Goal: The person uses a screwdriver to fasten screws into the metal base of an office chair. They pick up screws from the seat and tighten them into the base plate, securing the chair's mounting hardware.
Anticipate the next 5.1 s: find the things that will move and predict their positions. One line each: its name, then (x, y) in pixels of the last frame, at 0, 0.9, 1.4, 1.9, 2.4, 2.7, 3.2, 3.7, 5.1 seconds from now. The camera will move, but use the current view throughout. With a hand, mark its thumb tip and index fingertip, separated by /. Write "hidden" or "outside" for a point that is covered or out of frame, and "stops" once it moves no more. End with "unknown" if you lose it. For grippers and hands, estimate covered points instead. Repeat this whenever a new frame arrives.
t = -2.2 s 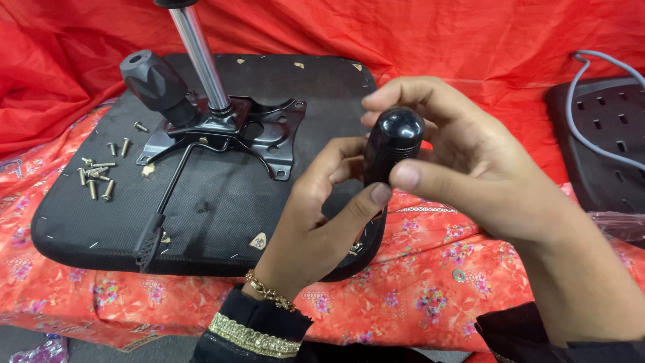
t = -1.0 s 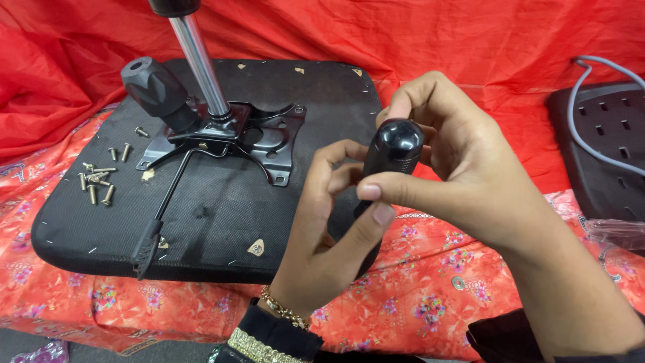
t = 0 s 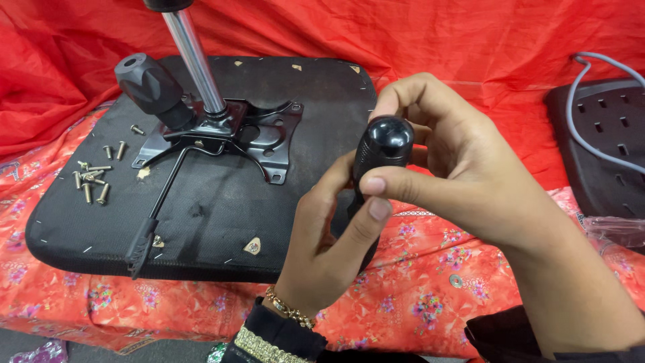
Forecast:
left hand: (386, 197)/(386, 159) (379, 198)/(373, 156) (383, 200)/(371, 160) (384, 210)/(368, 164) (394, 207)/(381, 177) (390, 202)/(371, 167) (388, 201)/(376, 175) (381, 198)/(369, 174) (390, 208)/(376, 173)
right hand: (369, 187)/(375, 128) (382, 179)/(370, 132) (370, 180)/(370, 119) (372, 190)/(370, 126) (371, 195)/(370, 130) (395, 193)/(370, 136) (389, 186)/(370, 126) (385, 195)/(368, 122) (376, 192)/(391, 127)

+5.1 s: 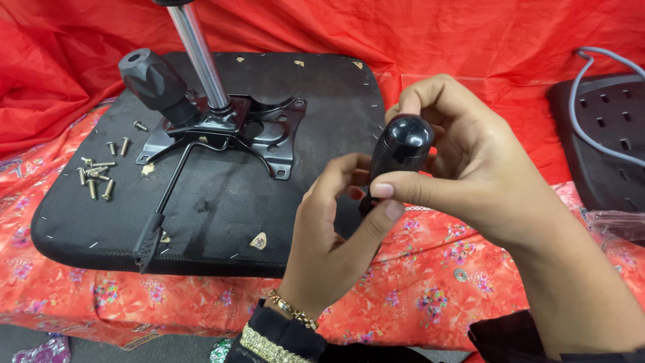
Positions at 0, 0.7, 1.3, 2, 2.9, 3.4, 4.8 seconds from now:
black-handled screwdriver: (389, 167) (374, 168) (380, 170) (375, 164) (377, 170) (383, 174) (371, 167)
left hand: (397, 204)/(382, 169) (396, 196)/(373, 170) (386, 190)/(372, 156) (385, 176)/(371, 139) (399, 189)/(370, 158) (405, 203)/(375, 194) (385, 190)/(368, 180)
right hand: (383, 188)/(398, 123) (381, 189)/(367, 119) (387, 190)/(378, 126) (391, 179)/(368, 119) (370, 195)/(368, 130) (352, 203)/(370, 141) (374, 188)/(360, 127)

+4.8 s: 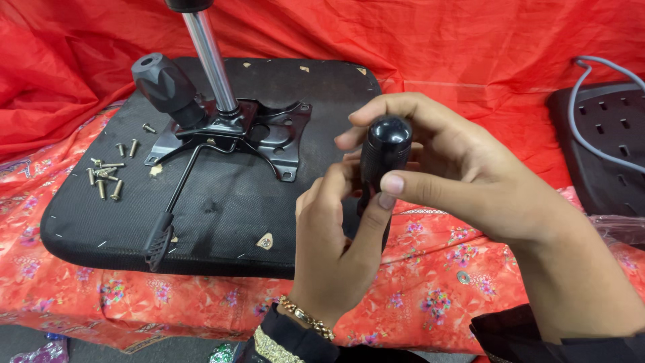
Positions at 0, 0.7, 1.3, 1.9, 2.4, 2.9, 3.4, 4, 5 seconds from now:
left hand: (393, 190)/(375, 180) (393, 194)/(378, 179) (396, 192)/(367, 181) (397, 200)/(371, 182) (403, 201)/(376, 177) (409, 192)/(379, 175) (407, 193)/(383, 171) (403, 193)/(379, 162) (413, 200)/(383, 177)
right hand: (384, 187)/(369, 127) (390, 169)/(363, 116) (382, 185)/(352, 118) (389, 183)/(370, 122) (401, 178)/(371, 120) (385, 178)/(380, 115) (362, 186)/(396, 130) (353, 201)/(377, 135) (370, 171)/(369, 128)

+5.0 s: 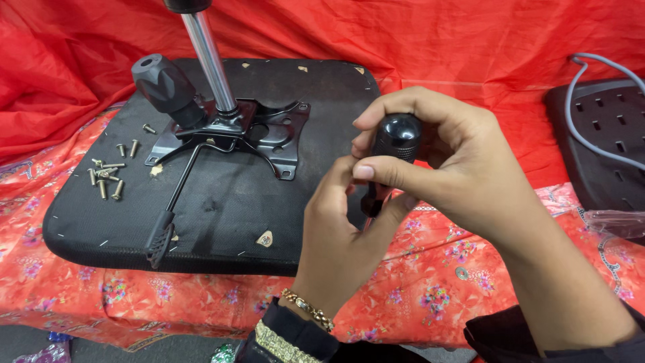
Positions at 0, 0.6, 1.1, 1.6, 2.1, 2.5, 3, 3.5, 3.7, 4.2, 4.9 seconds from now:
black-handled screwdriver: (386, 163) (384, 165) (386, 168) (382, 167) (383, 154) (371, 159) (380, 164) (371, 167) (377, 168) (389, 168) (384, 169)
left hand: (408, 197)/(379, 175) (403, 201)/(375, 169) (388, 191)/(370, 187) (363, 182)/(376, 181) (385, 192)/(373, 158) (377, 189)/(373, 144) (386, 217)/(360, 156) (363, 255)/(353, 246) (364, 256)/(355, 246) (358, 250)/(366, 244) (360, 253)/(358, 240)
right hand: (365, 168)/(364, 126) (362, 182)/(393, 117) (384, 184)/(363, 130) (389, 184)/(378, 123) (358, 169)/(402, 113) (381, 167)/(365, 110) (375, 172)/(377, 117) (391, 149)/(366, 109) (365, 163)/(375, 104) (363, 163)/(368, 92) (408, 148)/(374, 115)

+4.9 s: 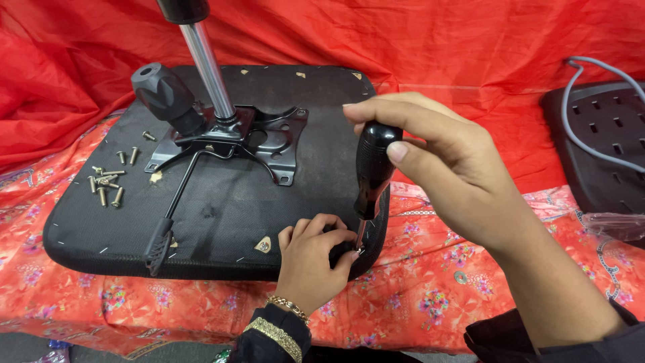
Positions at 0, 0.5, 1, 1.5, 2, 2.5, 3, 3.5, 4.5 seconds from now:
left hand: (355, 256)/(354, 243) (397, 205)/(373, 177) (406, 204)/(367, 166) (365, 185)/(373, 152) (360, 187)/(369, 151) (361, 174)/(364, 138) (365, 180)/(365, 145) (392, 192)/(379, 155) (392, 186)/(382, 163)
right hand: (396, 152)/(362, 121) (349, 171)/(382, 137) (358, 188)/(354, 130) (374, 186)/(355, 130) (372, 168)/(359, 139) (378, 162)/(365, 122) (371, 158)/(353, 113) (369, 163)/(349, 127) (358, 161)/(367, 131)

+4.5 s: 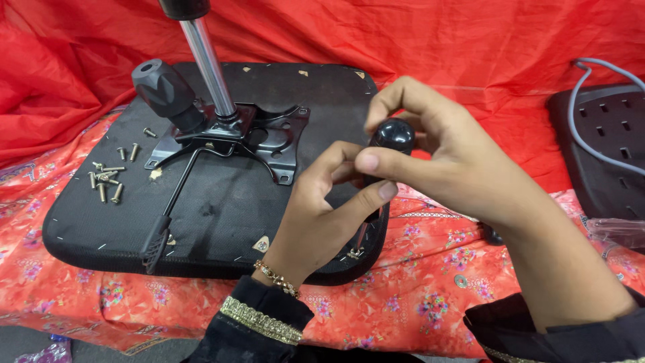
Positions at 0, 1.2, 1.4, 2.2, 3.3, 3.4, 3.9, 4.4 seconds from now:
black-handled screwdriver: (381, 166) (365, 166) (366, 166) (379, 162) (375, 163) (378, 163) (370, 167) (381, 160)
left hand: (395, 186)/(385, 162) (358, 178)/(365, 150) (376, 201)/(373, 173) (383, 184)/(374, 144) (388, 194)/(379, 170) (388, 194)/(380, 175) (374, 218)/(365, 203) (360, 262)/(354, 246)
right hand: (361, 160)/(371, 130) (367, 172)/(355, 131) (354, 186)/(366, 138) (352, 161)/(366, 129) (360, 183)/(379, 139) (351, 175)/(395, 139) (372, 174)/(359, 126) (356, 145)/(366, 102)

